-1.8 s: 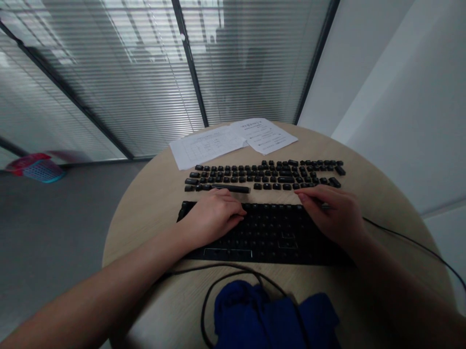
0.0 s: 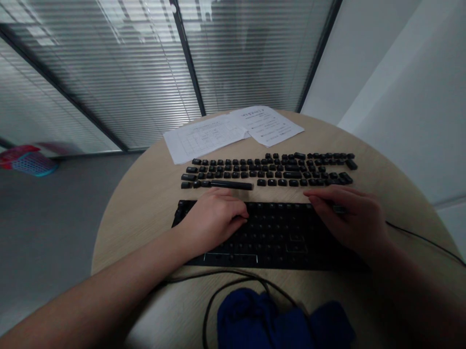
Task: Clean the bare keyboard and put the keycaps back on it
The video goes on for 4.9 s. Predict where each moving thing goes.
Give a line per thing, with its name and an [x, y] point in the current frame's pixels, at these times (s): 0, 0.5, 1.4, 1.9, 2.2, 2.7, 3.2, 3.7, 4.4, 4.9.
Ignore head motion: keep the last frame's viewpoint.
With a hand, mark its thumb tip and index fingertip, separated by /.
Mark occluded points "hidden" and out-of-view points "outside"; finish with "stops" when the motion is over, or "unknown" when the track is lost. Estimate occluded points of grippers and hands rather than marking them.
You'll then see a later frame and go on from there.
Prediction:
left hand: [244, 219]/[246, 222] [243, 219]/[246, 220] [244, 218]/[246, 221] [219, 208]/[226, 209] [221, 211]/[231, 207] [220, 212]/[229, 210] stops
right hand: [313, 199]/[303, 198] [309, 200]/[301, 198] [255, 218]/[250, 216] [250, 220]/[248, 222] [250, 219]/[246, 221] [251, 218]/[246, 221] [249, 219]/[244, 221] [249, 219]/[245, 221] [253, 219]/[241, 200] [251, 221]/[246, 217]

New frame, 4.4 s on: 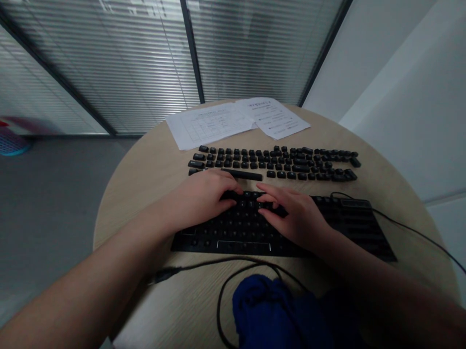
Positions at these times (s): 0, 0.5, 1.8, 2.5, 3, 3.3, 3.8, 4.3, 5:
left hand: [232, 201]/[240, 200] [232, 202]/[241, 199] [233, 201]/[240, 196] [232, 200]/[241, 195] [232, 201]/[240, 196] [232, 200]/[241, 195] [232, 200]/[240, 195] [232, 200]/[240, 194] [207, 167]/[213, 161]
right hand: [264, 208]/[255, 188] [263, 210]/[258, 206] [265, 203]/[260, 201] [265, 208]/[259, 208] [264, 208]/[258, 209] [265, 207]/[259, 209] [263, 208]/[259, 211] [263, 206]/[261, 210] [269, 203]/[263, 204]

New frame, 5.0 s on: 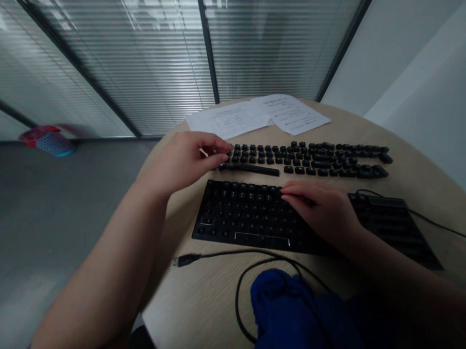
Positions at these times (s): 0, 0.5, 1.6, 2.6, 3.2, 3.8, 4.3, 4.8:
small black keycap: [294, 143] [294, 143] [294, 143] [294, 143] [294, 143] [286, 142] [285, 141] [287, 137]
left hand: [225, 158]/[230, 153] [143, 100]/[152, 102] [186, 182]/[189, 180] [192, 178]/[196, 181] [264, 159]/[262, 165] [287, 141]/[286, 135] [287, 143]/[286, 138] [295, 139]/[293, 134]
right hand: [287, 196]/[280, 197] [293, 196]/[289, 185] [287, 195]/[279, 162] [300, 189]/[286, 181] [347, 164]/[333, 163] [347, 154]/[332, 150] [351, 153]/[336, 149] [345, 155]/[331, 151]

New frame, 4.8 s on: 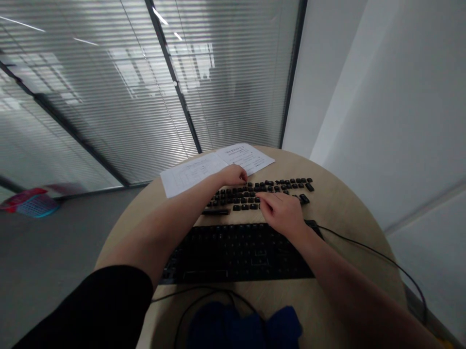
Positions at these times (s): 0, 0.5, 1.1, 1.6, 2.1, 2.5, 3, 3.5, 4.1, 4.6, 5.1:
small black keycap: [244, 181] [228, 217] [230, 237] [229, 239] [229, 240] [230, 238] [228, 241] [228, 236] [230, 239] [230, 241] [228, 238]
left hand: [249, 182]/[249, 178] [225, 215]/[227, 214] [228, 241]/[232, 237] [228, 241]/[230, 245] [229, 241]/[230, 244] [229, 242]/[233, 238] [228, 241]/[227, 243] [226, 237]/[228, 237] [229, 240]/[232, 240] [227, 243]/[229, 243] [220, 233]/[225, 230]
right hand: [263, 199]/[256, 197] [263, 201]/[255, 199] [262, 204]/[256, 202] [261, 205]/[256, 204] [259, 209]/[253, 208] [259, 209]/[253, 209] [260, 209]/[253, 208] [260, 209]/[252, 207] [260, 209]/[252, 207] [259, 210]/[252, 208] [266, 199]/[261, 196]

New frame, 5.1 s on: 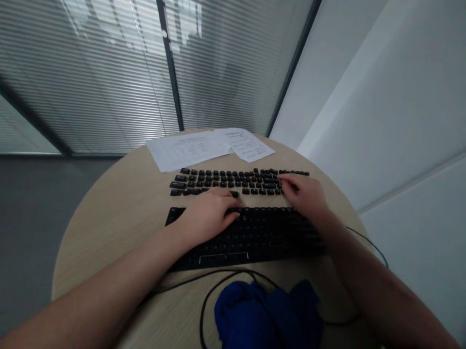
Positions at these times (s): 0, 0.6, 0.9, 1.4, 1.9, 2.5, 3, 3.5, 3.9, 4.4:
small black keycap: [256, 170] [256, 170] [255, 168] [253, 168] [251, 209] [250, 216] [251, 218] hidden hidden hidden
small black keycap: hidden hidden hidden hidden hidden hidden hidden hidden [283, 172] [261, 208]
left hand: [236, 211]/[239, 209] [237, 212]/[241, 208] [238, 212]/[240, 209] [239, 212]/[240, 211] [238, 212]/[237, 212] [237, 213]/[238, 209] [237, 213]/[238, 209] [237, 212]/[239, 209] [238, 219]/[239, 208] [236, 222]/[238, 209]
right hand: [283, 182]/[275, 178] [261, 167]/[258, 167] [260, 169]/[257, 168] [255, 168]/[252, 167] [255, 211]/[254, 210] [253, 222]/[255, 223] [254, 222]/[255, 225] [272, 203]/[267, 206] [283, 172]/[282, 174] [264, 205]/[261, 207]

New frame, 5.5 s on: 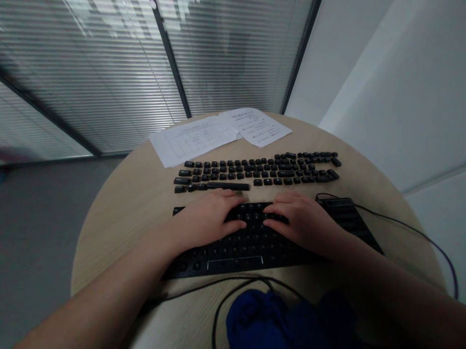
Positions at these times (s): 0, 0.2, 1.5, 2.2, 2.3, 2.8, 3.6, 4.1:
left hand: [244, 223]/[247, 202] [249, 226]/[258, 204] [250, 229]/[262, 221] [250, 228]/[262, 222] [250, 228]/[262, 223] [247, 227]/[260, 221] [264, 220]/[272, 211] [262, 224]/[269, 219]
right hand: [266, 220]/[265, 216] [266, 220]/[264, 215] [267, 218]/[267, 216] [270, 221]/[267, 218] [269, 221]/[267, 219] [268, 213]/[273, 227] [267, 215]/[262, 224] [266, 223]/[266, 219]

